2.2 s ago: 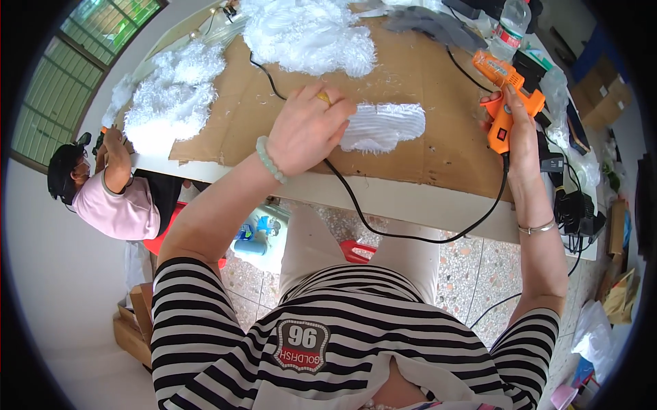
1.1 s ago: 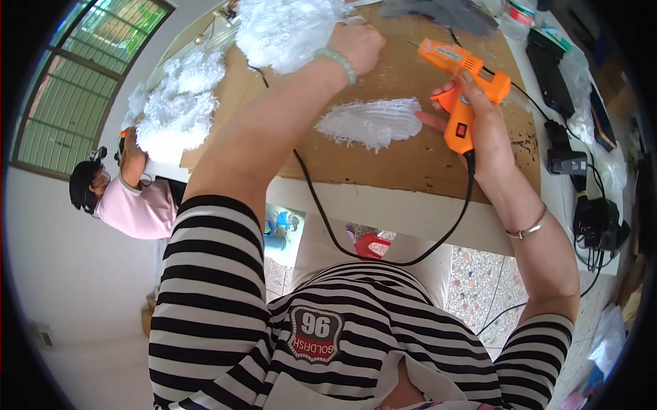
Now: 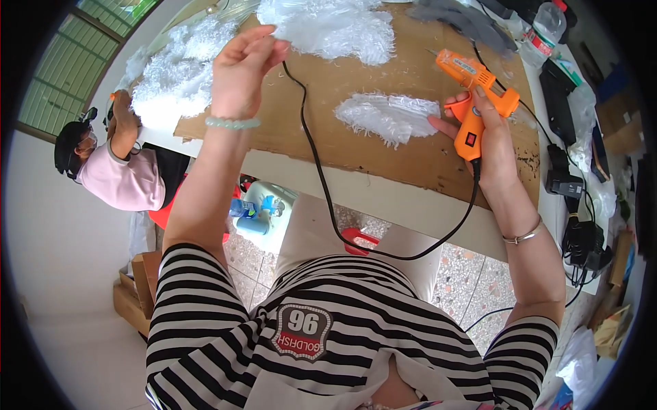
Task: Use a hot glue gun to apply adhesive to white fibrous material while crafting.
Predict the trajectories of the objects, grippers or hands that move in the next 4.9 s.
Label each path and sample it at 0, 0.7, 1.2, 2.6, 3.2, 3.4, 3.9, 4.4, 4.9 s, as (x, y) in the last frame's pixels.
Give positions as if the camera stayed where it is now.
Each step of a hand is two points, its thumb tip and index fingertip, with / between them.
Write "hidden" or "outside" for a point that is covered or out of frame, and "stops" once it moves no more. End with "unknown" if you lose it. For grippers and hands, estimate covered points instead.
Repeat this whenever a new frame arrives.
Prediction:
orange hot glue gun: (476, 90) (481, 92) (514, 88) (508, 93) (509, 100) stops
white ribbed furry fabric piece: (388, 116) (388, 116) (388, 116) (388, 116) (405, 119) (402, 118) (388, 121) stops
left hand: (266, 38)/(272, 31) (253, 285)/(254, 285) (374, 102)/(376, 99) (377, 45)/(388, 42) (374, 134)/(393, 125) (379, 137)/(391, 130) (361, 117)/(372, 111) (351, 110)/(352, 102) (360, 120)/(352, 90)
right hand: (476, 89)/(459, 97) (482, 88)/(462, 95) (513, 80)/(498, 78) (496, 85)/(486, 82) stops

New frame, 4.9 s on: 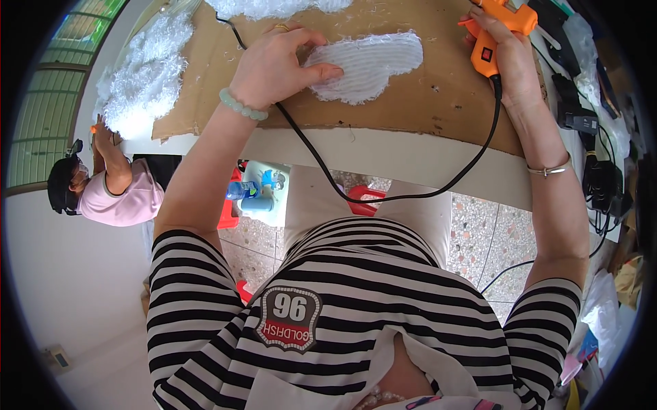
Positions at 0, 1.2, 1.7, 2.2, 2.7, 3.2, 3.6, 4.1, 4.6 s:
orange hot glue gun: (496, 25) (496, 24) (497, 26) (495, 23) (495, 22) (464, 17) (451, 14) (445, 18) (448, 21)
left hand: (332, 72)/(318, 43) (316, 44)/(315, 42) (320, 51)/(319, 48) (325, 57)/(321, 54) (324, 57)/(320, 53) (326, 57)/(320, 53) (326, 59)/(322, 55) (307, 47)/(312, 42) (343, 113)/(350, 99)
right hand: (479, 11)/(471, 7) (477, 11)/(476, 3) (478, 11)/(473, 4) (479, 14)/(469, 9) (475, 13)/(467, 6) (448, 23)/(427, 18) (439, 22)/(418, 24) stops

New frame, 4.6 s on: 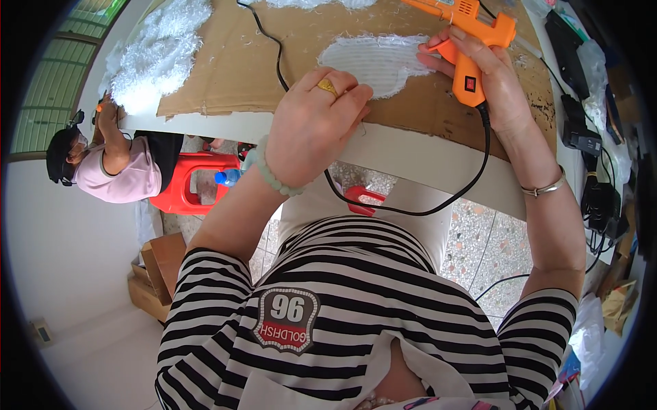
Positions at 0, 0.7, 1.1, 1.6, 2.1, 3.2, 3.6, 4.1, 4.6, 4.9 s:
orange hot glue gun: (468, 31) (463, 29) (488, 29) (487, 30) (464, 27) (498, 32) (484, 33) (482, 31) (470, 22) (435, 30)
white ribbed furry fabric piece: (374, 64) (374, 60) (379, 60) (379, 60) (376, 62) (389, 55) (384, 53) (383, 55) (381, 58) (373, 66)
left hand: (356, 108)/(364, 95) (356, 105)/(365, 93) (355, 103)/(368, 91) (359, 100)/(368, 91) (360, 103)/(375, 88) (389, 104)/(395, 76) (389, 114)/(399, 84) (389, 115)/(397, 86) (378, 119)/(384, 85) (361, 130)/(362, 92)
right hand: (457, 33)/(436, 35) (454, 35)/(435, 34) (477, 28)/(456, 24) (478, 26)/(457, 24) (457, 31)/(438, 32) (488, 26)/(467, 20) (476, 25)/(453, 17) (476, 28)/(453, 25) (471, 36)/(453, 39) (436, 53)/(429, 50)

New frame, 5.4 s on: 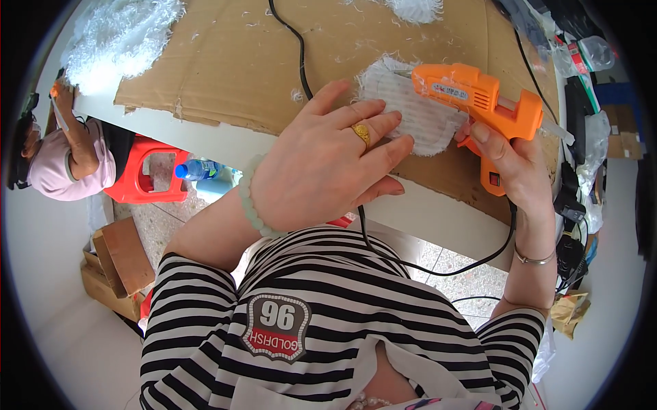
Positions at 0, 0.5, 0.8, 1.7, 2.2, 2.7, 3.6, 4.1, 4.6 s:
orange hot glue gun: (483, 100) (480, 104) (485, 107) (510, 121) (485, 111) (476, 101) (539, 122) (532, 123) (520, 120)
left hand: (386, 186)/(406, 141) (386, 184)/(404, 140) (386, 181)/(403, 137) (383, 177)/(399, 137) (383, 175)/(399, 136) (383, 175)/(400, 134) (387, 171)/(397, 128) stops
right hand: (477, 132)/(468, 111) (470, 130)/(467, 118) (476, 134)/(474, 123) (499, 148)/(498, 140) (475, 142)/(479, 132) (470, 130)/(469, 119) (530, 144)/(528, 110) (521, 146)/(519, 111) (509, 142)/(509, 128)

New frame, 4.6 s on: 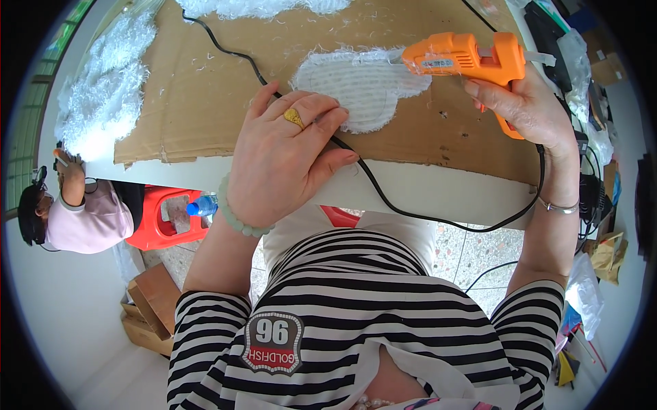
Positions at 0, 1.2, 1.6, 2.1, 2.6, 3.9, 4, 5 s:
orange hot glue gun: (472, 61) (455, 64) (505, 54) (479, 62) (471, 64) (483, 63) (483, 63) (461, 39)
right hand: (468, 87)/(465, 74) (451, 94)/(455, 83) (502, 86)/(496, 62) (475, 90)/(480, 78) (468, 93)/(466, 74) (480, 94)/(477, 75) (480, 93)/(478, 76) (464, 36)/(430, 39)

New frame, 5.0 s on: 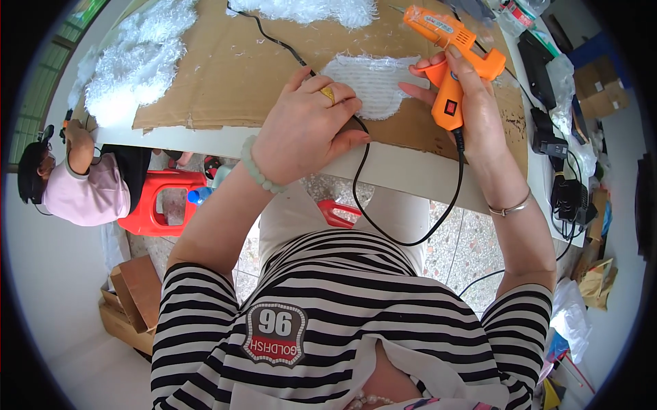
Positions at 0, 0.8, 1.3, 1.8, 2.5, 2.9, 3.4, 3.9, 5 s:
orange hot glue gun: (455, 53) (458, 54) (458, 63) (456, 64) (462, 62) (474, 63) (471, 62) (468, 62) (466, 64)
white ribbed furry fabric piece: (372, 84) (364, 87) (364, 92) (359, 88) (368, 89) (376, 86) (381, 87) (366, 88) (366, 88)
left hand: (361, 136)/(354, 109) (362, 47)/(360, 47) (369, 63)/(371, 59) (315, 46)/(331, 41) (326, 76)/(357, 63) (366, 61)/(390, 57) (384, 63)/(405, 60) (383, 46)/(414, 36) (371, 44)/(397, 42)
right hand: (457, 51)/(432, 53) (458, 55)/(432, 53) (452, 60)/(434, 54) (446, 62)/(431, 57) (454, 61)/(437, 54) (465, 58)/(449, 52) (460, 60)/(443, 55) (456, 59)/(440, 57) (460, 60)/(444, 53)

